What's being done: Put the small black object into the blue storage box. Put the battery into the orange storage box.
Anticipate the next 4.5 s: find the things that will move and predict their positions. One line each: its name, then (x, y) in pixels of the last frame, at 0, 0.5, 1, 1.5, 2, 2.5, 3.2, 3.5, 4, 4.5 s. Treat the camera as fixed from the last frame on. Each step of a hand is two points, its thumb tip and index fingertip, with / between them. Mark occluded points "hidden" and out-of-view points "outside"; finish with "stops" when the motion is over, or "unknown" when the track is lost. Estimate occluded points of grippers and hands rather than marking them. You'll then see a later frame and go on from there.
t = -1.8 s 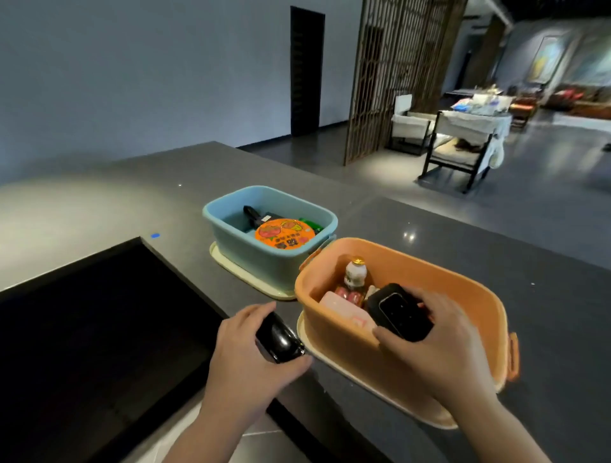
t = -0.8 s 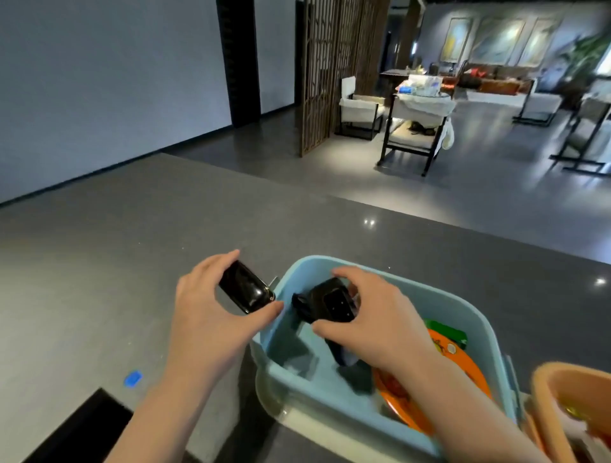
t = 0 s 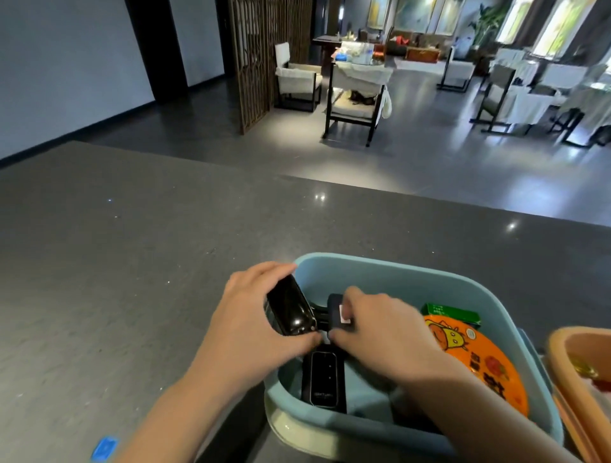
glossy black earbud case: (290, 305) (337, 362) (338, 362) (338, 367) hidden hidden hidden hidden hidden hidden
left hand: (321, 343)/(304, 263) (332, 403)/(335, 353) (339, 402)/(355, 360) (348, 377)/(350, 357) (374, 314)/(376, 314) outside unknown
right hand: (330, 325)/(343, 310) (396, 315)/(397, 304) (387, 319)/(391, 313) (387, 322)/(388, 317) (408, 336)/(398, 309) outside unknown

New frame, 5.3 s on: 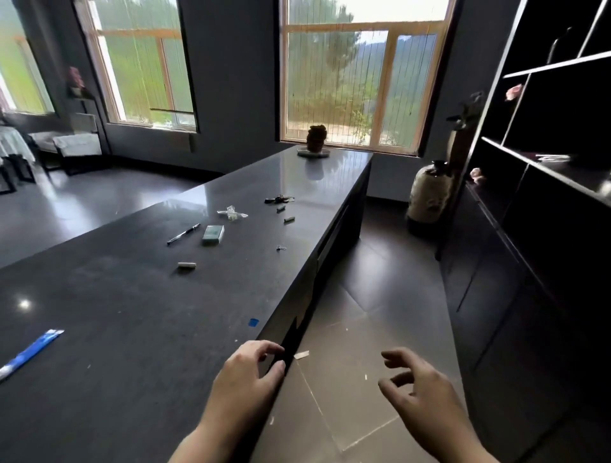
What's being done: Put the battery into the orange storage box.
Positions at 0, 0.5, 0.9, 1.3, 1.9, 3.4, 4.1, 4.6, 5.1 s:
white battery: (289, 220) (289, 220) (289, 220) (289, 220) (289, 220) (273, 229) (189, 290) (171, 284) (175, 282)
white battery: (281, 209) (281, 209) (281, 209) (281, 209) (281, 209) (274, 216) (199, 257) (188, 263) (187, 266)
left hand: (284, 363)/(288, 353) (329, 260)/(332, 253) (302, 224)/(304, 218) (299, 215)/(295, 210) (298, 220)/(288, 215) (281, 223)/(270, 223) (203, 286)/(185, 281) (184, 279)/(165, 276) (187, 277)/(168, 274)
right hand: (377, 385)/(375, 359) (379, 258)/(375, 246) (338, 220)/(334, 212) (309, 208)/(305, 201) (280, 209)/(274, 206) (285, 219)/(274, 215) (207, 265)/(195, 256) (200, 270)/(168, 265) (197, 274)/(172, 270)

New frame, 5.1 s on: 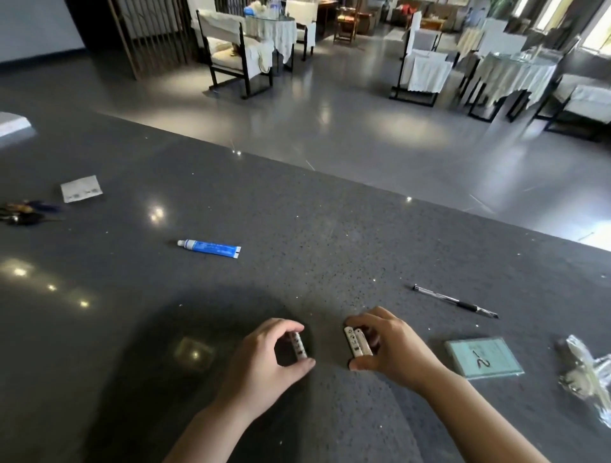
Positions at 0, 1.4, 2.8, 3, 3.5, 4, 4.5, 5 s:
white battery: (298, 346) (277, 385) outside outside outside outside outside outside
white battery: (363, 343) (351, 350) outside outside outside outside outside outside
white battery: (353, 342) (341, 350) outside outside outside outside outside outside
left hand: (312, 363)/(305, 330) (297, 401)/(284, 366) outside outside outside outside outside outside
right hand: (348, 369)/(343, 325) (340, 376)/(330, 333) outside outside outside outside outside outside

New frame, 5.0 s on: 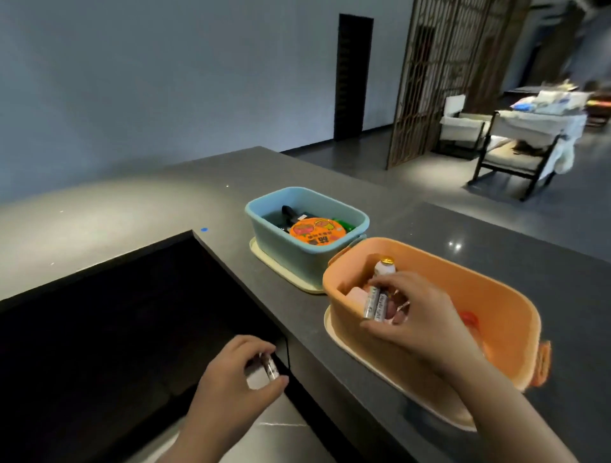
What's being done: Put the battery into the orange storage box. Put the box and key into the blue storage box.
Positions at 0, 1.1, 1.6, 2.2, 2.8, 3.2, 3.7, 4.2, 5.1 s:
white battery: (270, 367) (387, 261) (429, 290) hidden hidden hidden hidden hidden hidden
white battery: (382, 305) (413, 302) hidden hidden hidden hidden hidden hidden hidden
white battery: (371, 303) (405, 298) hidden hidden hidden hidden hidden hidden hidden
left hand: (287, 384)/(281, 357) (393, 270)/(397, 251) (428, 295)/(442, 283) (433, 303)/(439, 299) (526, 297)/(535, 290) outside unknown
right hand: (363, 327)/(364, 284) (404, 307)/(415, 295) (453, 294)/(460, 275) (456, 306)/(456, 297) (597, 388)/outside unknown

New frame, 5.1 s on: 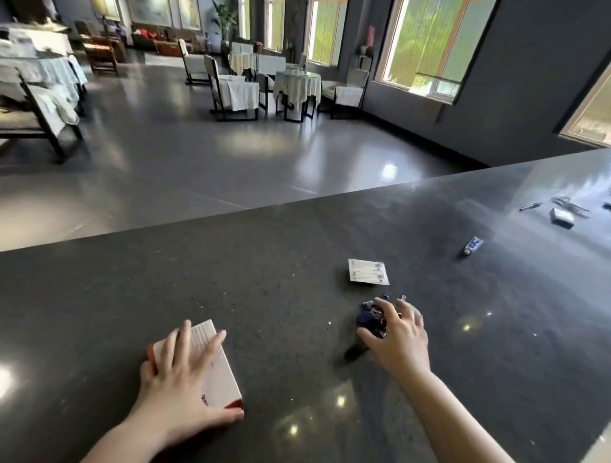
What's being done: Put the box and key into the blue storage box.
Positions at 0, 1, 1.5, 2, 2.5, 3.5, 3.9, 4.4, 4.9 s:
white and orange cardboard box: (196, 370) outside hidden hidden hidden hidden hidden hidden hidden
bunch of keys with blue fob: (374, 321) outside hidden hidden hidden hidden hidden hidden hidden
left hand: (245, 417)/(218, 326) outside unknown
right hand: (360, 329)/(375, 300) outside unknown

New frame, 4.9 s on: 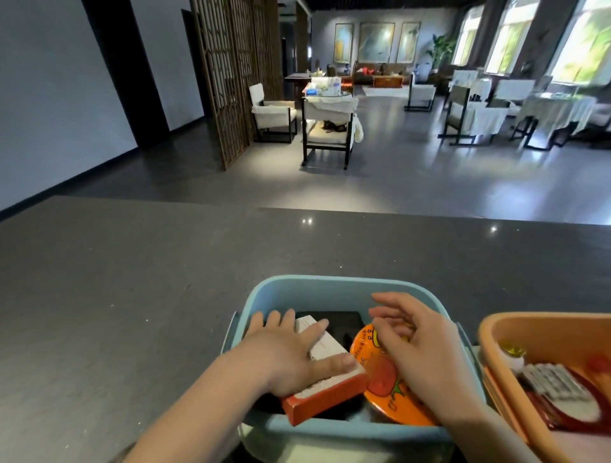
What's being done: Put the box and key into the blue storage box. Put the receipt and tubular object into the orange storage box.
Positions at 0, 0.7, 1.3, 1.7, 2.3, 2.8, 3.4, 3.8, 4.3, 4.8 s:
white and orange cardboard box: (317, 370) (315, 370) (308, 360) (303, 365) (310, 378) (302, 362) hidden hidden hidden hidden
left hand: (353, 363)/(330, 314) (327, 366)/(319, 337) (342, 359)/(324, 333) (341, 368)/(319, 344) (335, 367)/(333, 333) (477, 372)/(463, 346) unknown
right hand: (380, 320)/(371, 296) (376, 319)/(373, 294) (354, 343)/(346, 320) (359, 361)/(354, 335) (357, 355)/(349, 325) (496, 393)/(493, 351) unknown

